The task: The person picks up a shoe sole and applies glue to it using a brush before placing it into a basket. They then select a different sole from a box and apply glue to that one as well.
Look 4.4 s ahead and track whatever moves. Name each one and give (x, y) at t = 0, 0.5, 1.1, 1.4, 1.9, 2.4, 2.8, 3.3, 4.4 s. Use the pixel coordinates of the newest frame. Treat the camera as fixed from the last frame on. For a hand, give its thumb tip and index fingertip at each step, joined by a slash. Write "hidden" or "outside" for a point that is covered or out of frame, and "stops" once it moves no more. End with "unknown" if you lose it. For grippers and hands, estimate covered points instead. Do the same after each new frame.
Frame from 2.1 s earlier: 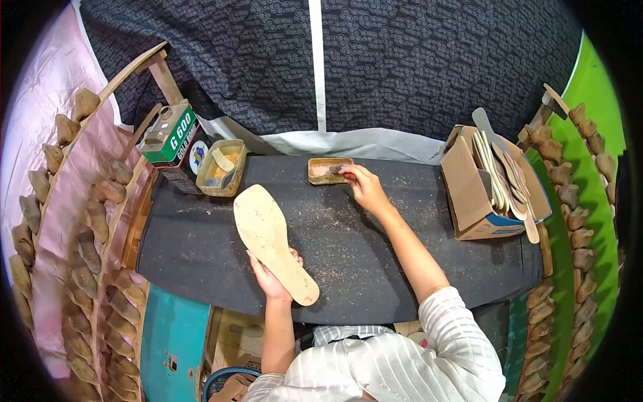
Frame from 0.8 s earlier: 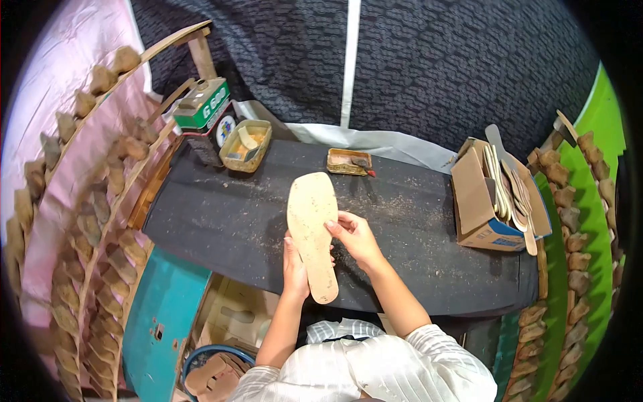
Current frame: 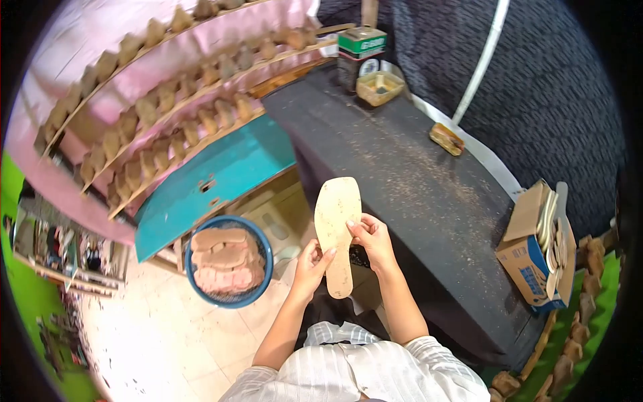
tan shoe sole: (338, 234) (249, 262) (193, 271) (206, 262) (214, 259) (213, 259) (214, 243) stops
left hand: (334, 250)/(331, 245) (235, 288)/(236, 283) (175, 292)/(172, 283) (191, 276)/(188, 269) (201, 267)/(196, 259) (201, 269)/(194, 258) (187, 276)/(186, 272) (183, 292)/(186, 292) (447, 326)/(444, 325)
right hand: (349, 223)/(346, 219) (238, 274)/(239, 265) (184, 298)/(186, 291) (196, 283)/(197, 270) (206, 273)/(207, 263) (205, 273)/(204, 261) (205, 275)/(206, 272) (209, 312)/(211, 309) (462, 362)/(466, 362)

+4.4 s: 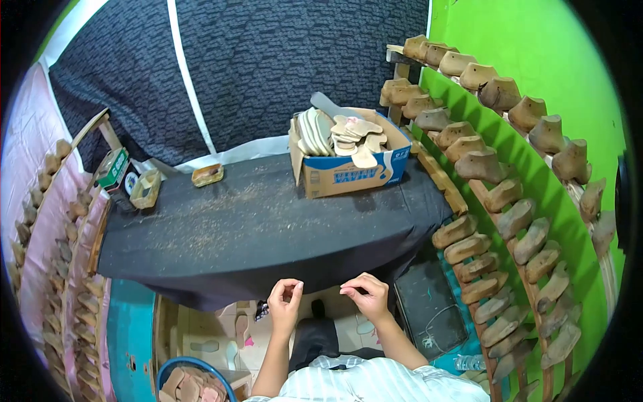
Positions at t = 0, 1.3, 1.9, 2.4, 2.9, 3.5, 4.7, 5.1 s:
tan shoe sole with stamped heel: (359, 128) (362, 111) (316, 93) (175, 191) (170, 196) (167, 198) (193, 186) (203, 186)
red-handled glue brush: hidden (212, 171) (212, 171) (212, 171) (212, 171) (206, 172) (202, 170) (201, 178)
left hand: (300, 284)/(299, 286) (317, 189)/(315, 190) (282, 207)/(282, 209) (181, 212)/(191, 205) (175, 210)/(177, 206) (164, 218)/(181, 206) (191, 206)/(211, 197) (196, 206)/(214, 198)
right hand: (341, 289)/(346, 286) (359, 134)/(357, 125) (338, 142)/(327, 129) (212, 235)/(199, 228) (216, 220)/(204, 216) (205, 172)/(202, 167) (202, 184)/(197, 175) (208, 190)/(198, 179)

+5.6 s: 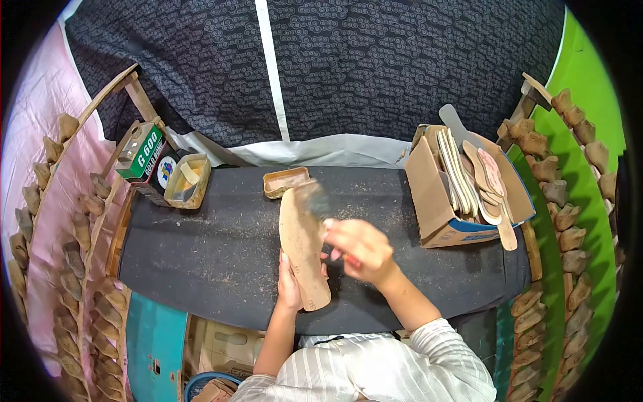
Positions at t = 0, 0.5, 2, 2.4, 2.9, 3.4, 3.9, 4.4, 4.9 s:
tan shoe sole with stamped heel: (303, 247) (306, 248) (282, 240) (267, 237) (242, 230) (240, 222) (253, 221) (256, 231) (285, 237)
red-handled glue brush: (327, 221) (332, 226) (290, 265) (278, 270) (280, 290) (294, 291) (315, 286) (314, 289) (321, 264)
left hand: (280, 253)/(313, 244) (283, 254)/(319, 246) (241, 260)/(276, 229) (230, 254)/(270, 228) (224, 243)/(248, 218) (220, 230)/(245, 207) (230, 234)/(257, 211) (235, 241)/(263, 216) (256, 247)/(294, 227)
right hand: (336, 249)/(330, 233) (343, 257)/(335, 241) (305, 286)/(298, 280) (294, 298)/(288, 289) (295, 313)/(286, 306) (305, 312)/(300, 303) (328, 303)/(321, 297) (327, 305)/(320, 302) (331, 282)/(324, 275)

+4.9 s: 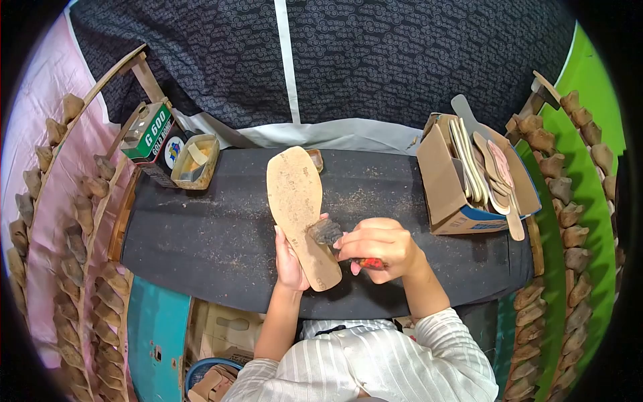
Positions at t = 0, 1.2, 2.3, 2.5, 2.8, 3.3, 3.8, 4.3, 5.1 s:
tan shoe sole with stamped heel: (300, 216) (308, 223) (299, 213) (278, 205) (260, 202) (264, 204) (290, 207) (307, 219) (274, 213)
red-handled glue brush: (341, 242) (320, 205) (298, 206) (295, 241) (310, 270) (325, 281) (326, 269) (332, 186) (313, 238)
left hand: (270, 226)/(310, 207) (277, 226)/(322, 225) (271, 219)/(306, 206) (254, 213)/(291, 195) (236, 215)/(266, 189) (239, 218)/(271, 192) (264, 218)/(298, 199) (283, 229)/(318, 220) (247, 227)/(277, 203)
right hand: (351, 261)/(345, 254) (327, 228)/(324, 216) (311, 230)/(307, 221) (310, 268)/(304, 259) (322, 292)/(317, 286) (339, 293)/(329, 290) (341, 284)/(333, 279) (345, 208)/(334, 197) (322, 251)/(319, 246)

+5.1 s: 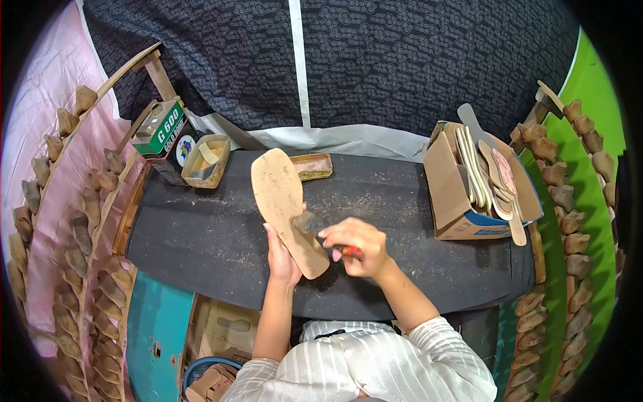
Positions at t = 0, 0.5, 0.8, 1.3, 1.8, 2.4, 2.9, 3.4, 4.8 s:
tan shoe sole with stamped heel: (285, 212) (260, 203) (274, 202) (271, 205) (305, 218) (282, 213) (286, 213) (279, 213) (249, 239)
red-handled glue brush: (325, 235) (335, 267) (311, 227) (328, 269) (320, 212) (318, 246) (340, 235) (320, 215) (322, 167)
left hand: (259, 224)/(289, 203) (241, 216)/(264, 193) (254, 216)/(277, 194) (250, 216)/(275, 194) (279, 230)/(318, 216) (258, 226)/(285, 206) (260, 228)/(293, 210) (256, 228)/(289, 211) (227, 254)/(252, 227)
right hand: (332, 248)/(330, 243) (346, 277)/(341, 273) (318, 249)/(318, 243) (341, 277)/(332, 273) (327, 236)/(324, 225) (328, 261)/(324, 257) (349, 258)/(347, 248) (332, 230)/(326, 225) (322, 173)/(321, 166)

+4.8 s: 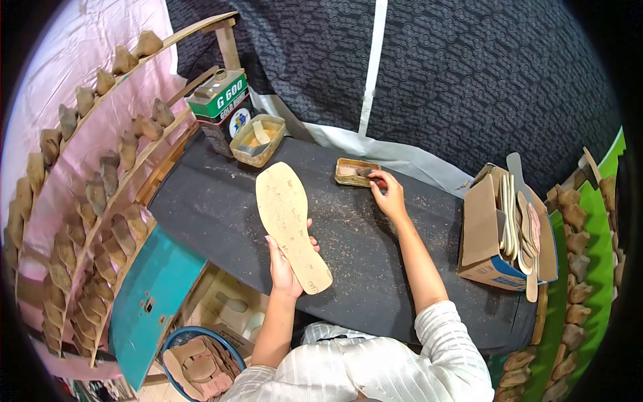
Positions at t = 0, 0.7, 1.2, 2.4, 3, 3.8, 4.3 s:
tan shoe sole with stamped heel: (289, 227) (283, 254) (254, 345) outside outside (180, 378) (192, 372)
left hand: (264, 236)/(296, 216) (255, 263)/(291, 247) (234, 353)/(257, 339) outside outside (176, 377)/(173, 369) (206, 389)/(194, 376)
right hand: (373, 183)/(373, 175) (324, 235)/(328, 217) (261, 335)/(262, 330) outside (195, 401)/(197, 392) (202, 392)/(204, 389) (208, 384)/(210, 383)

